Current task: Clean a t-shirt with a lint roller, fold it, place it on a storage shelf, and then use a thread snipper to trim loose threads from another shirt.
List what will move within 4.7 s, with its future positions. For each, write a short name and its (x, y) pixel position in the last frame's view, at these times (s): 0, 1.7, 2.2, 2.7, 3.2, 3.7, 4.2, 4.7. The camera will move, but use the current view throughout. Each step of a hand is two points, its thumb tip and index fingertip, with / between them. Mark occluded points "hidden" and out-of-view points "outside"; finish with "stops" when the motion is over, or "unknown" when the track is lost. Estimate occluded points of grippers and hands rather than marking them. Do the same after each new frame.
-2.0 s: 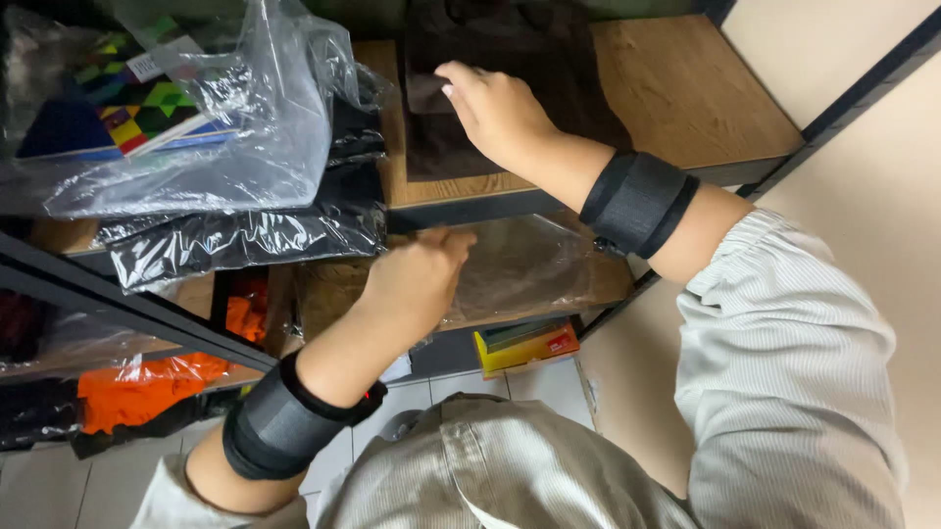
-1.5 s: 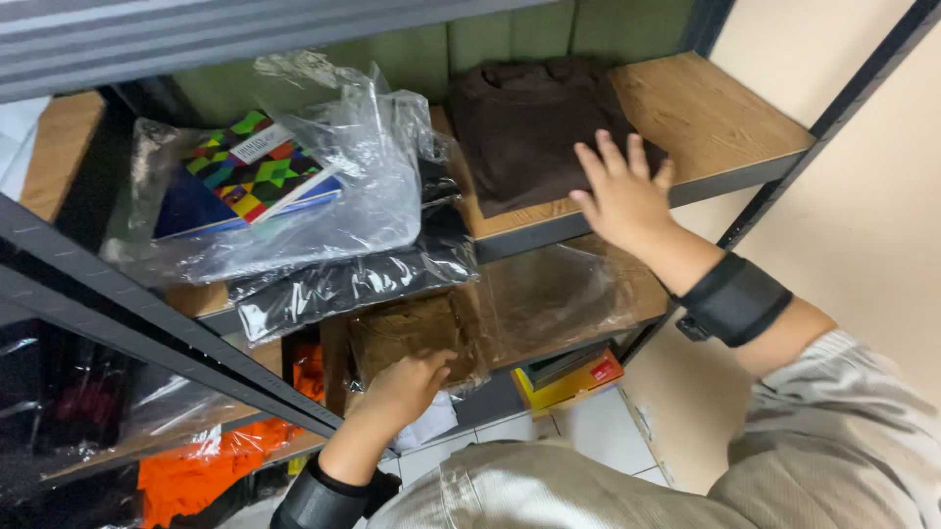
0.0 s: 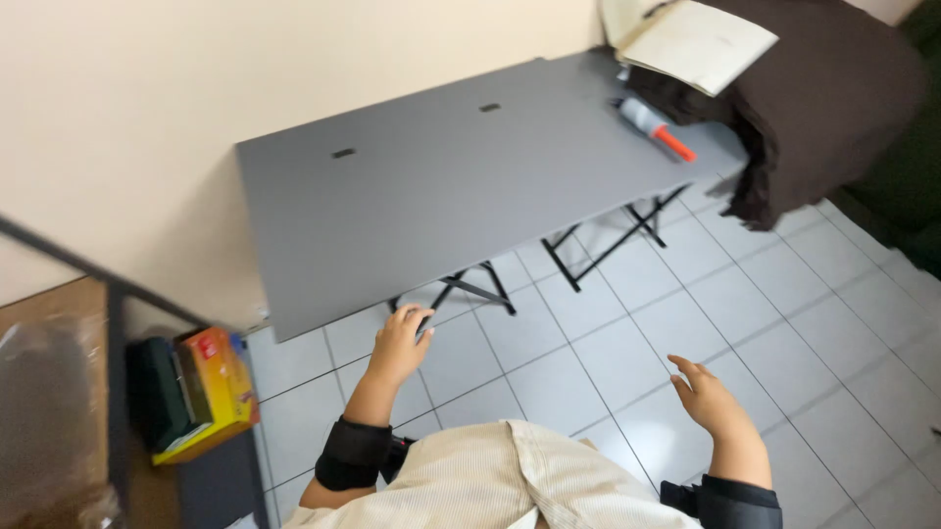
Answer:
dark brown t-shirt: (831, 103) (831, 103) (831, 103) (780, 71) (865, 3) outside (798, 211) (678, 267)
right hand: (672, 376)/(670, 357) (772, 89)/(773, 75) outside outside outside outside (927, 140)/outside (761, 168)/(745, 153)

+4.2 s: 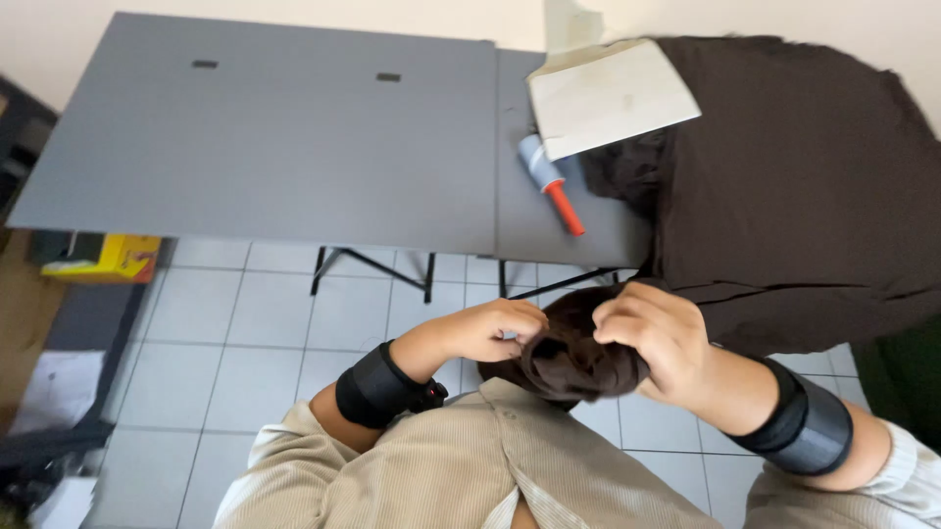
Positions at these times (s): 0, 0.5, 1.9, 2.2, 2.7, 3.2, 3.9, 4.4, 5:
dark brown t-shirt: (570, 353) (312, 362) hidden (249, 97) (265, 122) (276, 137) (310, 154) (320, 148) (321, 137)
left hand: (520, 351)/(518, 347) (318, 354)/(283, 335) unknown
right hand: (584, 357)/(604, 328) (425, 284)/(397, 256) unknown

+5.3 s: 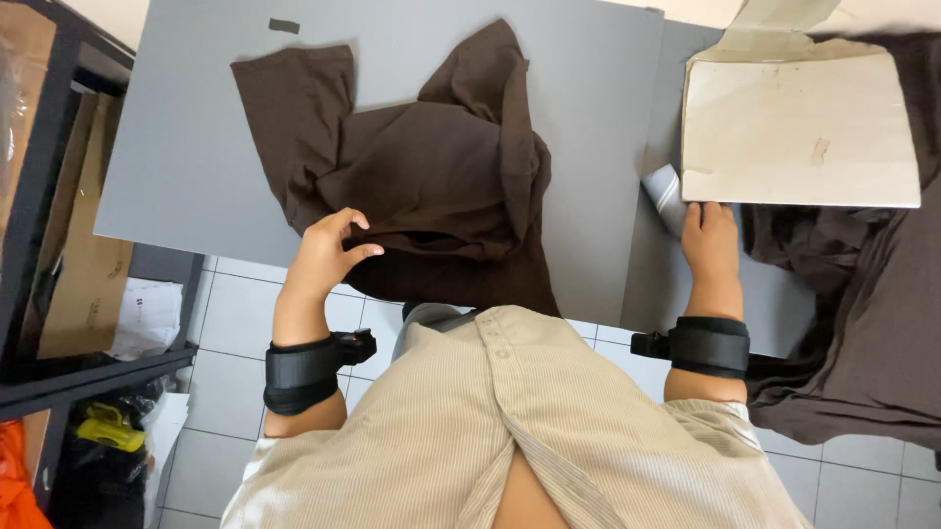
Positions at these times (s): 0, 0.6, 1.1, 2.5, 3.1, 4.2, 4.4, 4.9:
dark brown t-shirt: (429, 176) (438, 179) (414, 177) (372, 169) (358, 174) (351, 174) stops
blue thread snipper: hidden hidden hidden (404, 256) (378, 244) (340, 255) (334, 241) (328, 251)
lint roller with orange handle: (669, 203) (685, 226) stops
left hand: (383, 250)/(361, 228) (360, 243)/(350, 231) (365, 232)/(356, 236) (355, 217)/(348, 216) (348, 233)/(343, 228) (331, 197)/(328, 204) stops
right hand: (697, 209)/(701, 200) (733, 264)/(748, 247) (732, 212)/(742, 192) (412, 270)/(422, 233) (393, 256)/(404, 230) (355, 265)/(363, 235) (347, 251)/(353, 223) (343, 261)/(351, 231)

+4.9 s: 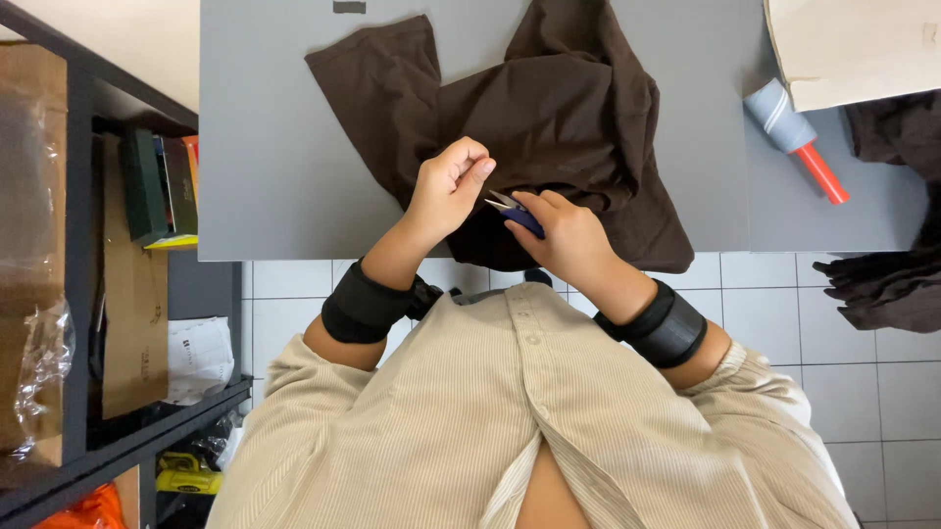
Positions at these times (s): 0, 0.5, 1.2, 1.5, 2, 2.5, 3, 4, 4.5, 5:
blue thread snipper: (516, 215) (509, 204) (517, 211) (573, 190) (593, 175) (580, 172) (601, 164) (651, 102) outside outside
left hand: (491, 161)/(485, 167) (492, 158)/(486, 166) (484, 151)/(479, 160) (503, 166)/(500, 175) (533, 206)/(540, 204) (543, 206)/(562, 144) (561, 204)/(560, 116) (548, 183)/(543, 146) (490, 177)/(495, 166) (494, 212)/(488, 193)
right hand: (512, 228)/(517, 195) (504, 217)/(508, 185) (513, 226)/(517, 186) (545, 208)/(559, 195) (555, 208)/(576, 190) (547, 205)/(566, 190) (565, 194)/(583, 180) (622, 146)/(628, 119) outside outside

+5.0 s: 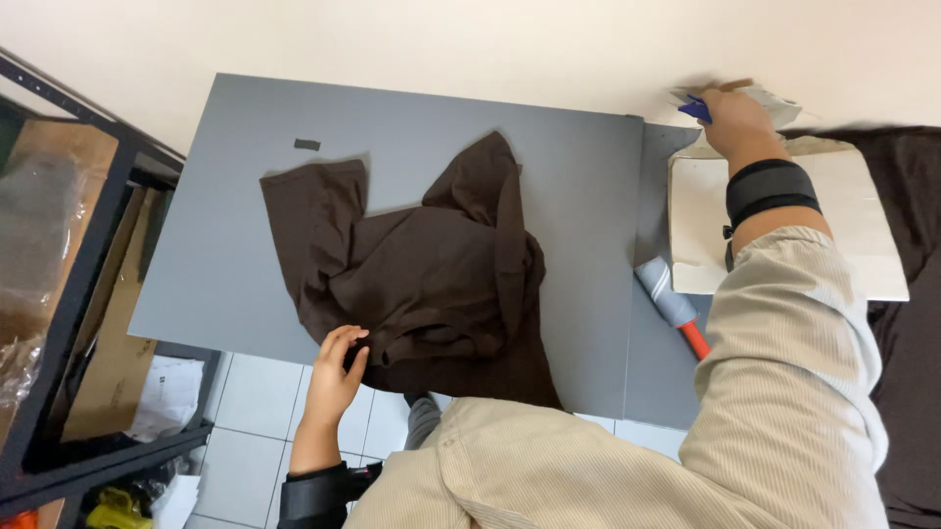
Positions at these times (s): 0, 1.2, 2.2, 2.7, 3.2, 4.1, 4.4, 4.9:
blue thread snipper: (694, 107) (691, 79) outside outside outside (426, 391) (486, 408) (713, 261)
cream cardboard folding board: (801, 217) (801, 217) (866, 207) (886, 267) (904, 323) hidden hidden (915, 312)
left hand: (367, 349)/(363, 331) (357, 332)/(357, 328) (357, 326)/(359, 322) (359, 329)/(359, 325) (380, 343)/(364, 308) (334, 337)/(323, 292) (335, 335)/(324, 291) (338, 332)/(330, 285)
right hand: (706, 120)/(704, 102) (692, 113)/(702, 77) outside unknown

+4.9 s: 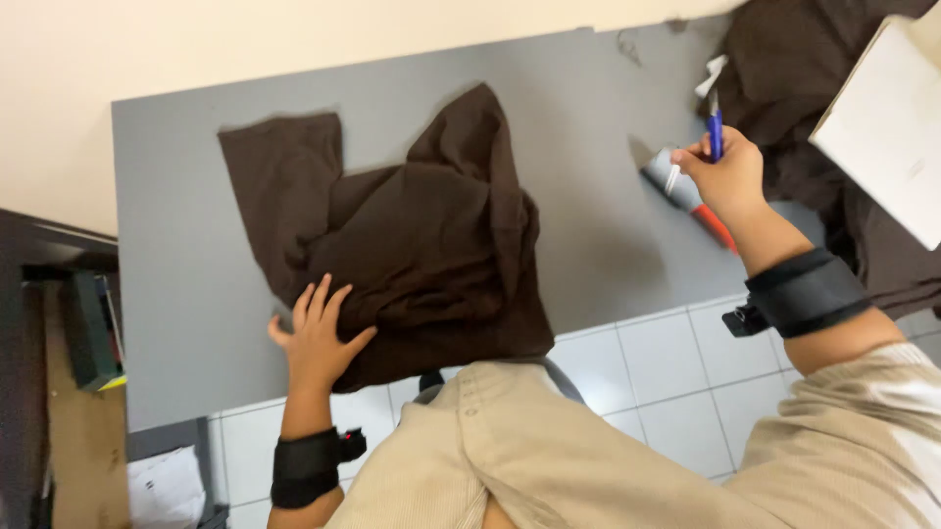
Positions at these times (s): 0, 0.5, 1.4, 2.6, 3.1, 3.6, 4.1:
blue thread snipper: (715, 129) (662, 21) (691, 50) (432, 301) (472, 279) (504, 277) (540, 311)
left hand: (374, 333)/(346, 288) (371, 329)/(339, 292) (363, 324)/(341, 292) (364, 343)/(350, 328) stops
right hand: (676, 155)/(706, 155) (667, 41)/(669, 38) (671, 54)/(670, 63) (437, 307)/(430, 296) (450, 283)/(450, 285) (476, 279)/(476, 280) (510, 310)/(507, 310)

